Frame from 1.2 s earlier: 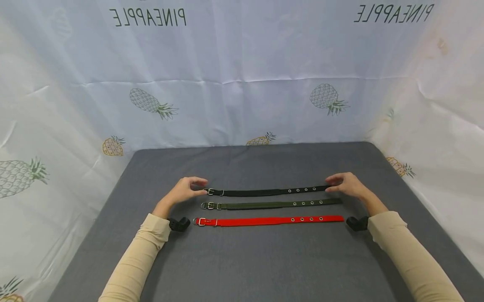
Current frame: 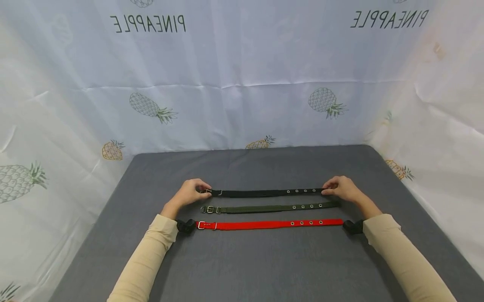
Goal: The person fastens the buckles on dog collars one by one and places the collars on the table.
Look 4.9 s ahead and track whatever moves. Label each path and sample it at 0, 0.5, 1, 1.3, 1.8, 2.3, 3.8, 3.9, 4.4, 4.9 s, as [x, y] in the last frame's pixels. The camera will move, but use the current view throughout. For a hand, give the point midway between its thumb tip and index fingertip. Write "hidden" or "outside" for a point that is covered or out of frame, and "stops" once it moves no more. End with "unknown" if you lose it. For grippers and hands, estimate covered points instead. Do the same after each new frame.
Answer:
black dog collar: [267, 193] [264, 184] [265, 173] [267, 168] [268, 174] [265, 186] [259, 189] stops
left hand: [209, 194] [202, 185] [200, 181] [201, 178] [210, 170] [221, 173] [242, 175] [244, 175] [247, 177] [248, 179]
right hand: [324, 193] [325, 183] [331, 176] [332, 171] [324, 163] [306, 166] [268, 177] [267, 179] [264, 182] [262, 182]

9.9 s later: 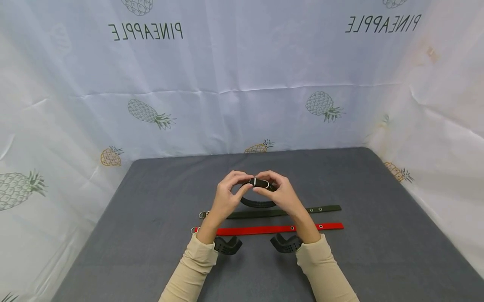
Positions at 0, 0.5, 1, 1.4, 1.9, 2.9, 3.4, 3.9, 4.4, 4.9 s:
left hand: [253, 184] [253, 185] [251, 185] [248, 183] [244, 180] [245, 179] [251, 185] stops

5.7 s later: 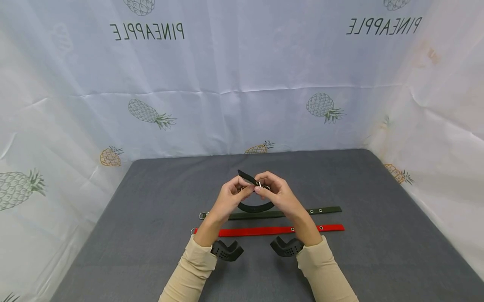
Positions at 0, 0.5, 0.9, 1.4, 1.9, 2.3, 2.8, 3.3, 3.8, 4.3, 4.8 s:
right hand: [254, 185] [254, 185] [258, 182] [266, 178] [262, 180] [266, 184] [263, 185] [260, 188] [262, 183] [264, 187] [262, 188]

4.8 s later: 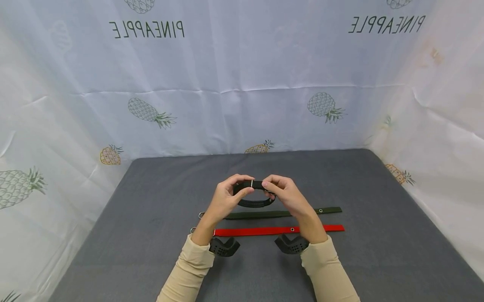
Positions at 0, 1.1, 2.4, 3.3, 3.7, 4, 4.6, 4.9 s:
black dog collar: [253, 193] [251, 191] [262, 187] [279, 176] [283, 174] [288, 174] [293, 174] [293, 173]
left hand: [254, 187] [246, 180] [233, 179] [217, 188] [215, 191] [214, 193] stops
right hand: [262, 188] [267, 187] [275, 187] [290, 182] [293, 182] [298, 182] [303, 182] [302, 182]

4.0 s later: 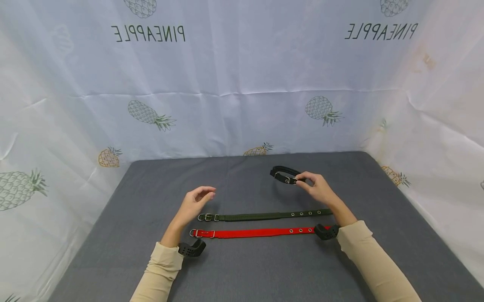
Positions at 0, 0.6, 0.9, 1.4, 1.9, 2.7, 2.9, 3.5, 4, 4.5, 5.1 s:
left hand: [214, 194] [212, 196] [212, 197] [212, 197] [214, 199] [215, 198] [214, 199] [212, 197] [209, 206] [210, 217] [211, 221]
right hand: [296, 183] [301, 184] [301, 183] [299, 186] [298, 189] [298, 192] [297, 193] [306, 190] [320, 201] [329, 211] [330, 216]

